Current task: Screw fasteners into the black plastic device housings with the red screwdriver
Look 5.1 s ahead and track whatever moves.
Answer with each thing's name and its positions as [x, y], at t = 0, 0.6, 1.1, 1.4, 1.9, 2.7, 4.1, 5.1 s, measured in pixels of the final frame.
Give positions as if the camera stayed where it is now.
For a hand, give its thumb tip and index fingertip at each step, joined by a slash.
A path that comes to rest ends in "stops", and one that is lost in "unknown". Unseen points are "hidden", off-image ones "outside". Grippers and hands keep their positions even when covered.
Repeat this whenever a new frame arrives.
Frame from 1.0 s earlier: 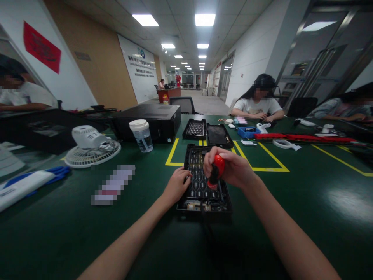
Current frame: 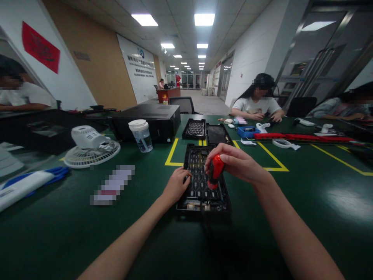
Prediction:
right hand: [220, 157]/[213, 159] [219, 160]/[215, 160] [217, 162]/[219, 162] [217, 161]/[221, 162] [216, 158]/[222, 161] [212, 153]/[221, 158] [213, 151]/[222, 157] [213, 158]/[208, 161]

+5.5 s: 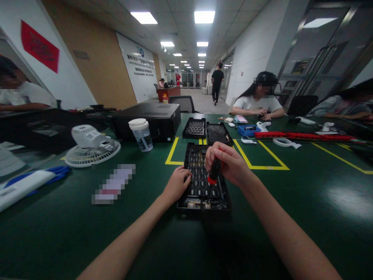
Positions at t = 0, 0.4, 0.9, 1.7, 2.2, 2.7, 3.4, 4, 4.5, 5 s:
right hand: [214, 151]/[215, 159] [217, 154]/[210, 156] [217, 154]/[212, 154] [217, 155]/[215, 153] [216, 155]/[217, 155] [217, 153]/[219, 156] [216, 150]/[222, 155] [216, 149]/[223, 155] [217, 149]/[228, 158] [220, 149]/[225, 158]

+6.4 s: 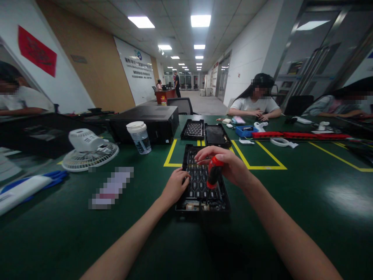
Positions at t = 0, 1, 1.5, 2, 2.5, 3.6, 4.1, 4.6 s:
right hand: [216, 157]/[204, 160] [214, 157]/[214, 158] [212, 157]/[216, 158] [209, 156]/[213, 158] [209, 153]/[214, 157] [212, 150]/[221, 158] [207, 154]/[216, 163] [212, 151]/[213, 159]

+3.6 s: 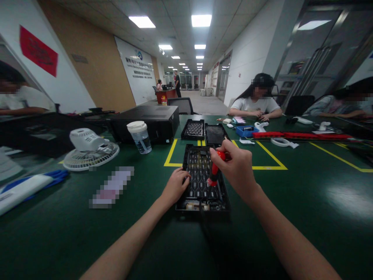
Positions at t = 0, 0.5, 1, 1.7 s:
right hand: [212, 150]/[221, 157] [207, 153]/[216, 163] [213, 151]/[214, 159] [212, 157]/[209, 155]

